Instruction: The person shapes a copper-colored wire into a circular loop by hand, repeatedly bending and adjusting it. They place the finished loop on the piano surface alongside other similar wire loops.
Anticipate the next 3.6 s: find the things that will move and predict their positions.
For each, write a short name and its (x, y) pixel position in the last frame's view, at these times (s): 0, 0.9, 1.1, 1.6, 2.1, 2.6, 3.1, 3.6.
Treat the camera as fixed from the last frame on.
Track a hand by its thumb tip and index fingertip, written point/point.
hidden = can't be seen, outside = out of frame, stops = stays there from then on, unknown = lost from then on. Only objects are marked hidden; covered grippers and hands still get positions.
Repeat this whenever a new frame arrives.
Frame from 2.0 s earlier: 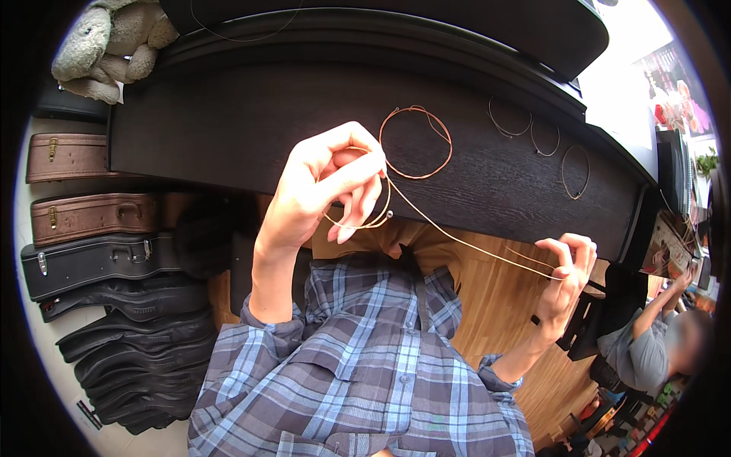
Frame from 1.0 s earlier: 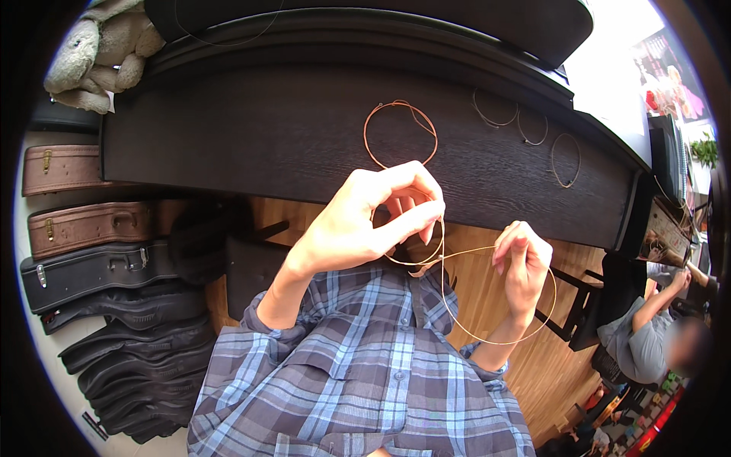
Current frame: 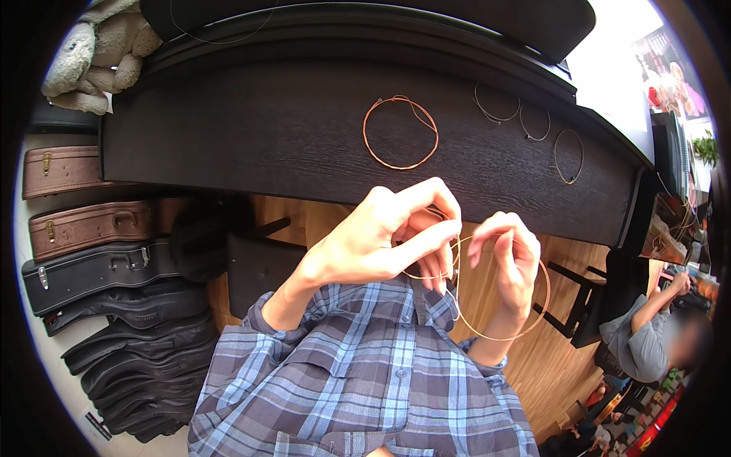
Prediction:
copper-colored guitar string: (459, 263) (439, 220) (401, 177) (349, 168) (375, 147) (408, 164) (422, 203) (429, 214)
left hand: (449, 232)/(448, 230) (413, 204)/(415, 202) (369, 163)/(371, 161) (323, 155)/(324, 157) (338, 118)/(343, 121) (379, 151)/(379, 153) (399, 178)/(402, 182) (402, 180)/(401, 180)
right hand: (494, 234)/(482, 222) (424, 293)/(419, 269) (393, 306)/(388, 286) (417, 351)/(411, 342) (468, 280)/(469, 288) (461, 233)/(458, 221) (453, 190)/(447, 177) (458, 183)/(452, 153)

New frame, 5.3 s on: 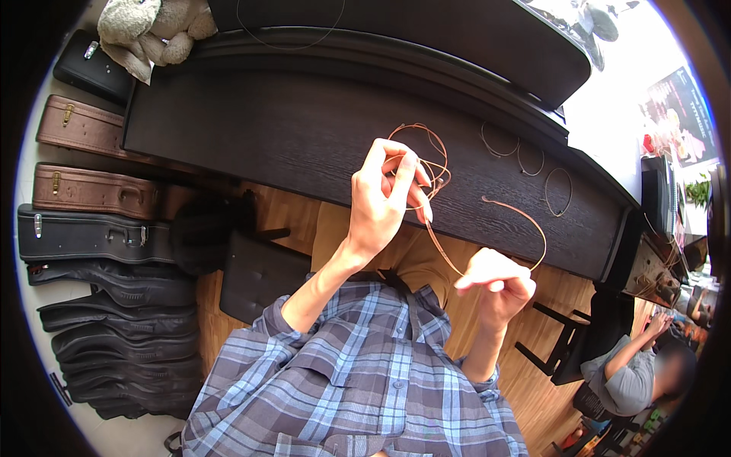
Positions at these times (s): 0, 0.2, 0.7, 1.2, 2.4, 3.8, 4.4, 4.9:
copper-colored guitar string: (435, 191) (437, 187) (434, 200) (434, 202) (448, 236) (460, 230) (438, 212) (423, 209)
left hand: (412, 156)/(412, 164) (408, 152)/(409, 158) (405, 157)/(403, 161) (401, 160)/(402, 163) (431, 187)/(431, 187) (442, 197)/(441, 200) (412, 168)/(413, 173) (389, 155)/(394, 160)
right hand: (494, 288)/(472, 276) (525, 306)/(500, 301) (556, 260)/(545, 253) (550, 244)/(554, 228) (496, 238)/(478, 238) (436, 308)/(446, 284) (533, 402)/(527, 394) (593, 383)/(584, 393)

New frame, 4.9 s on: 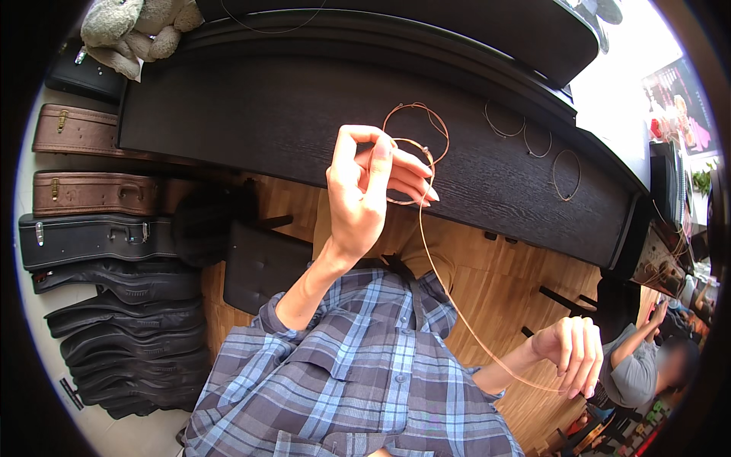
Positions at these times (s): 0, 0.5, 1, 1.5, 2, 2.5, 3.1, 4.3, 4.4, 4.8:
copper-colored guitar string: (423, 197) (423, 190) (414, 198) (425, 209) (441, 272) (402, 305) (396, 233) (448, 233) (454, 232) (442, 219)
left hand: (384, 140)/(390, 145) (375, 140)/(376, 142) (363, 144)/(364, 143) (372, 158)/(373, 155) (399, 234)/(401, 228) (358, 274)/(365, 261) (368, 171)/(370, 173) (422, 188)/(419, 185) (425, 192)/(422, 186) (404, 170)/(406, 172)
right hand: (599, 382)/(589, 391) (607, 335)/(601, 344) (535, 266)/(562, 233) (497, 286)/(451, 287) (388, 288)/(384, 272) (391, 313)/(379, 257) (434, 250)/(450, 255) (452, 255)/(488, 220) (432, 268)/(458, 240) (459, 326)/(462, 313)

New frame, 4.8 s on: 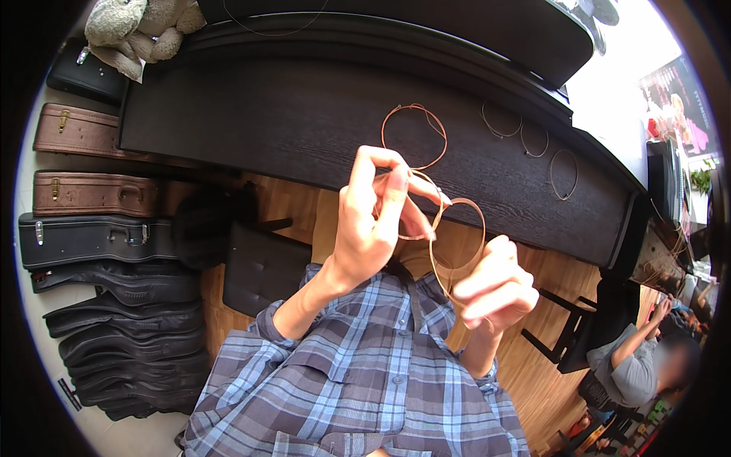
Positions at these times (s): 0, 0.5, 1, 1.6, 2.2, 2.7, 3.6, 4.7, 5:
copper-colored guitar string: (439, 217) (416, 182) (424, 193) (463, 227) (468, 221) (459, 250) (450, 226) (440, 207) (417, 198)
left hand: (400, 169)/(403, 172) (359, 143)/(372, 151) (373, 155)/(377, 162) (437, 196)/(435, 196) (447, 212)/(448, 207) (444, 210)/(443, 204) (423, 185)/(422, 190) (410, 176)/(406, 175) (371, 153)/(376, 162)
right hand: (456, 324)/(460, 311) (598, 331)/(588, 339) (606, 300)/(607, 312) (539, 347)/(542, 328) (440, 279)/(457, 253) (485, 257)/(471, 250) (436, 255)/(436, 227) (403, 245)/(418, 228) (441, 337)/(429, 314)

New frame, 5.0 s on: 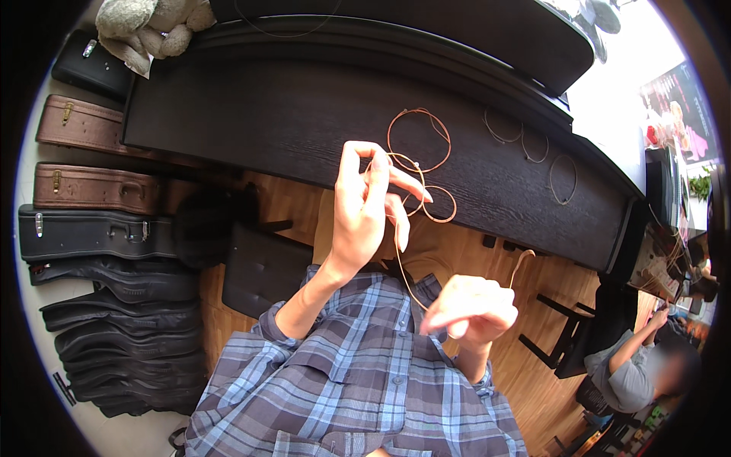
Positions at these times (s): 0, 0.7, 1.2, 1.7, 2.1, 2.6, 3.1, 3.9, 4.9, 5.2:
copper-colored guitar string: (421, 199) (415, 180) (430, 172) (437, 176) (448, 183) (456, 176) (462, 172) (445, 165) (409, 141) (417, 150)
left hand: (377, 155)/(381, 164) (363, 150)/(376, 152) (390, 163)/(405, 160) (391, 148)/(402, 177) (400, 159)/(410, 179) (407, 160)/(414, 176) (414, 161)/(424, 177) (399, 162)/(416, 166) (347, 130)/(377, 159) (364, 141)/(386, 151)
right hand: (444, 335)/(431, 313) (589, 352)/(569, 357) (607, 323)/(591, 329) (604, 327)/(574, 329) (481, 259)/(481, 255) (460, 222)/(460, 214) (445, 206)/(452, 189) (521, 218)/(514, 221) (578, 292)/(569, 299) (549, 332)/(545, 324)

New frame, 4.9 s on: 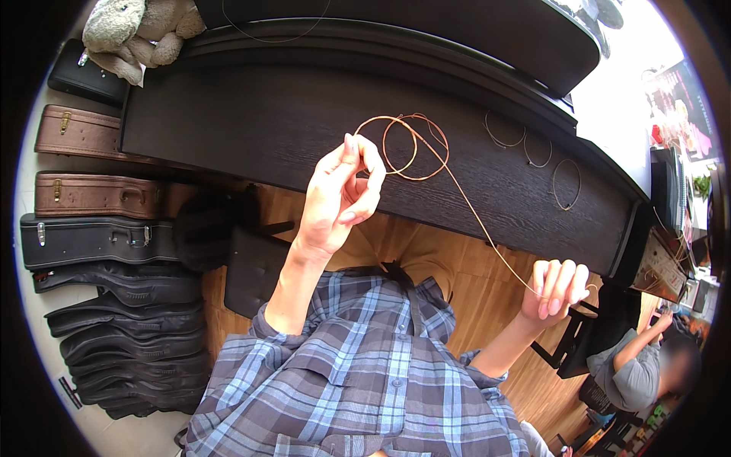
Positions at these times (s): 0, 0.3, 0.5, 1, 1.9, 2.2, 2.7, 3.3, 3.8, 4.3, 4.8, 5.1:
copper-colored guitar string: (404, 146) (412, 156) (428, 165) (458, 196) (456, 200) (452, 195) (425, 172) (403, 192) (416, 182) (432, 197) (444, 205) (444, 203)
left hand: (341, 136)/(371, 165) (357, 148)/(380, 157) (372, 172)/(376, 177) (399, 188)/(411, 210) (412, 182)/(426, 198) (407, 173)/(421, 187) (379, 162)/(398, 171) (375, 175)/(400, 186) (397, 211)/(392, 223) (397, 217)/(400, 228) (410, 213)/(423, 216) (411, 205)/(425, 211)
right hand: (578, 299)/(568, 306) (547, 340)/(543, 331) (484, 287)/(488, 287) (447, 231)/(449, 221) (447, 237)/(456, 212) (459, 233)/(457, 225) (517, 270)/(516, 264) (489, 362)/(486, 357) (453, 237)/(460, 226) (435, 223)/(452, 216) (440, 230)/(446, 217) (453, 230)/(448, 224)

